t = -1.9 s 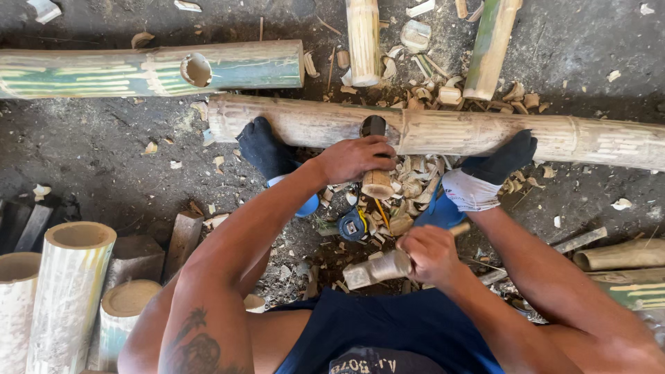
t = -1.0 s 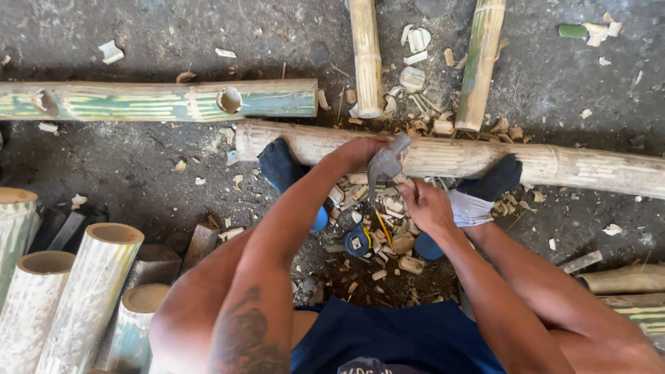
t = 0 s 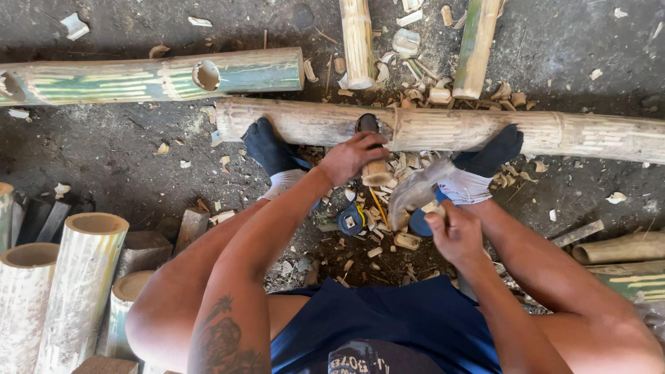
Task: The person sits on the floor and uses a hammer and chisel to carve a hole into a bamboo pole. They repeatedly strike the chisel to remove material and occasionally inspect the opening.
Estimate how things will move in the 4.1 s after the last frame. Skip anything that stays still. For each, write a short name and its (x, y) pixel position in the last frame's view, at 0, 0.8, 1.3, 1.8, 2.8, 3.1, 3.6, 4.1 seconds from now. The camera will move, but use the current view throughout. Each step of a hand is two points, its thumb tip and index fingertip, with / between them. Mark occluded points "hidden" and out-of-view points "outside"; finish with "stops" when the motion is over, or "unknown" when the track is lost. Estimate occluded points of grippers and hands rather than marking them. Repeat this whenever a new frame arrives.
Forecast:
claw hammer with wooden handle: (432, 205) (400, 163) (430, 196) (409, 195) (407, 151) (441, 160) (405, 130) (395, 124)
wooden-handled chisel: (373, 154) (374, 146) (377, 163) (382, 147) (381, 153) (381, 155) (370, 119) hidden
left hand: (368, 169)/(390, 154) (373, 164)/(385, 137) (373, 171)/(393, 154) (383, 159)/(394, 140) (390, 149)/(388, 121) (367, 152)/(394, 147) (372, 129)/(390, 104) (381, 131)/(385, 110)
right hand: (430, 220)/(437, 225) (401, 170)/(402, 175) (430, 204)/(436, 214) (411, 204)/(422, 211) (406, 160)/(404, 173) (438, 171)/(434, 178) (409, 144)/(410, 160) (400, 136)/(405, 150)

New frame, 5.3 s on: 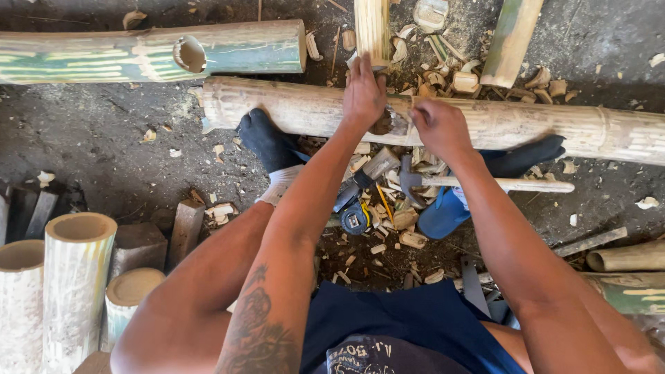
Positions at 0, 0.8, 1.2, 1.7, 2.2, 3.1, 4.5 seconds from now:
claw hammer with wooden handle: (478, 183) (478, 183) (478, 183) (457, 212) (529, 235) (592, 278) (430, 207)
short tan bamboo tube: (372, 31) (380, 68) (378, 120) (397, 120) (409, 120) (409, 124) (428, 99)
left hand: (384, 70)/(364, 42) (379, 70)/(360, 77) (392, 92)/(353, 64) (416, 138)/(382, 83) (426, 140)/(384, 70) (451, 149)/(402, 71) (445, 189)/(403, 60)
right hand: (413, 114)/(417, 114) (378, 140)/(401, 126) (394, 199)/(421, 160) (430, 196)/(439, 190) (514, 235)/(538, 228) (529, 246)/(573, 233) (519, 108)/(455, 57)

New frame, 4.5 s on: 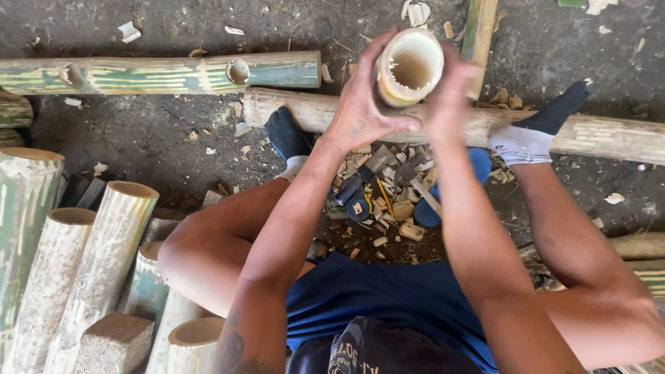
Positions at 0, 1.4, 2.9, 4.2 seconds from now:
long pale bamboo pole with a carved hole: (473, 127) (473, 127) (346, 122) (307, 125)
short tan bamboo tube: (405, 73) (382, 32) (374, 55) (374, 55)
yellow pencil: (384, 195) (384, 195) (384, 195) (391, 180)
left hand: (417, 130)/(383, 34) (374, 72)/(359, 63) (319, 147)/(324, 110) (350, 144)/(367, 111)
right hand: (471, 79)/(428, 52) (374, 105)/(385, 84) (422, 156)/(428, 111) (393, 176)/(399, 154)

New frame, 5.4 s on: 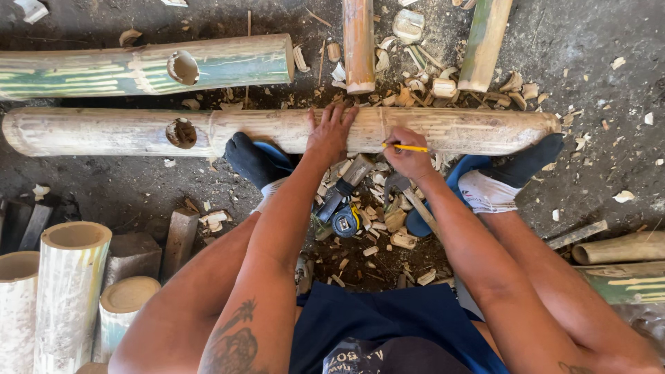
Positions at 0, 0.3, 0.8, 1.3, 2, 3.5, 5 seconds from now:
short green-streaked bamboo tube: (484, 44) (484, 44) outside (466, 94) (501, 59) (515, 85) (509, 92)
yellow pencil: (407, 148) (450, 123) (478, 70) (489, 182) (427, 140) hidden (400, 174)
left hand: (339, 155)/(356, 105) (369, 145)/(370, 104) (432, 117)/(431, 96) (424, 99)/(424, 100) (510, 116)/outside (496, 147)/(487, 51) (493, 142)/(488, 49)
right hand: (390, 146)/(393, 146) (442, 105)/(440, 98) (458, 64)/(492, 55) (472, 160)/(435, 144) (405, 145)/(412, 114) (397, 127)/(407, 97) (392, 167)/(399, 154)

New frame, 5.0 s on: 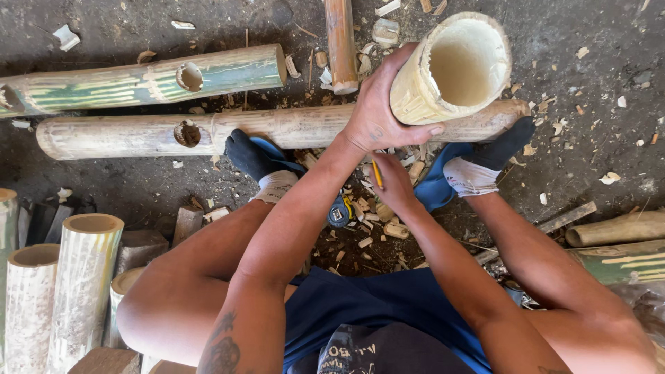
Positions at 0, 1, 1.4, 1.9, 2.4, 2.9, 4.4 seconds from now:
short green-streaked bamboo tube: (442, 81) (441, 96) (441, 74) (441, 44) (439, 8) (397, 21) (399, 8)
yellow pencil: (377, 173) hidden hidden hidden hidden hidden (412, 98)
left hand: (437, 128)/(415, 45) (434, 136)/(417, 56) (438, 123)/(412, 40) (432, 100)/(403, 12) (431, 66)/outside (421, 27)/outside (407, 56)/(378, 41)
right hand: (370, 168)/(376, 156) (392, 135)/(400, 113) (400, 123)/(404, 105) (402, 86)/(401, 73) (379, 70)/(374, 61) (389, 94)/(385, 88) (412, 108)/(406, 115)

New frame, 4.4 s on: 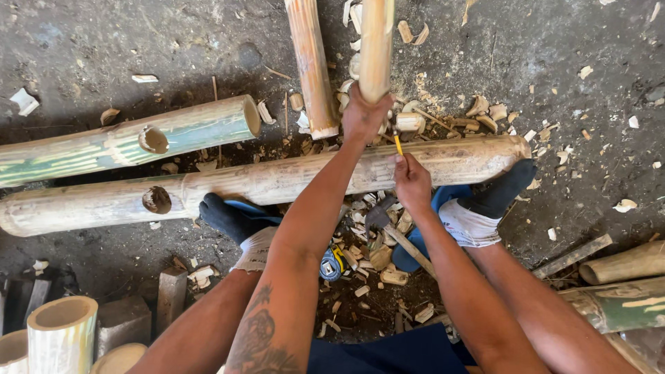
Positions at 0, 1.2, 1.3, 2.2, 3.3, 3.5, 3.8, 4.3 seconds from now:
claw hammer with wooden handle: (405, 244) (386, 236) (397, 228) (423, 220) (475, 202) (642, 196) (478, 207) (476, 205)
wooden-handled chisel: hidden (322, 185) (331, 171) (387, 128) (436, 148) (446, 149) (442, 154) (437, 155)
short green-streaked bamboo tube: (376, 44) (386, 62) stops
yellow pencil: (398, 144) (341, 242) stops
left hand: (389, 99)/(357, 81) (339, 199)/(316, 170) (346, 180)/(326, 153) (403, 138)/(396, 101) (439, 177)/(448, 130) (441, 171)/(449, 130) (442, 171)/(450, 134) (438, 171)/(444, 133)
right hand: (398, 156)/(393, 159) (378, 232)/(385, 223) (386, 220)/(389, 213) (411, 204)/(410, 203) (482, 204)/(486, 199) (606, 205)/(617, 196) (483, 202)/(490, 191) (485, 199)/(490, 189)

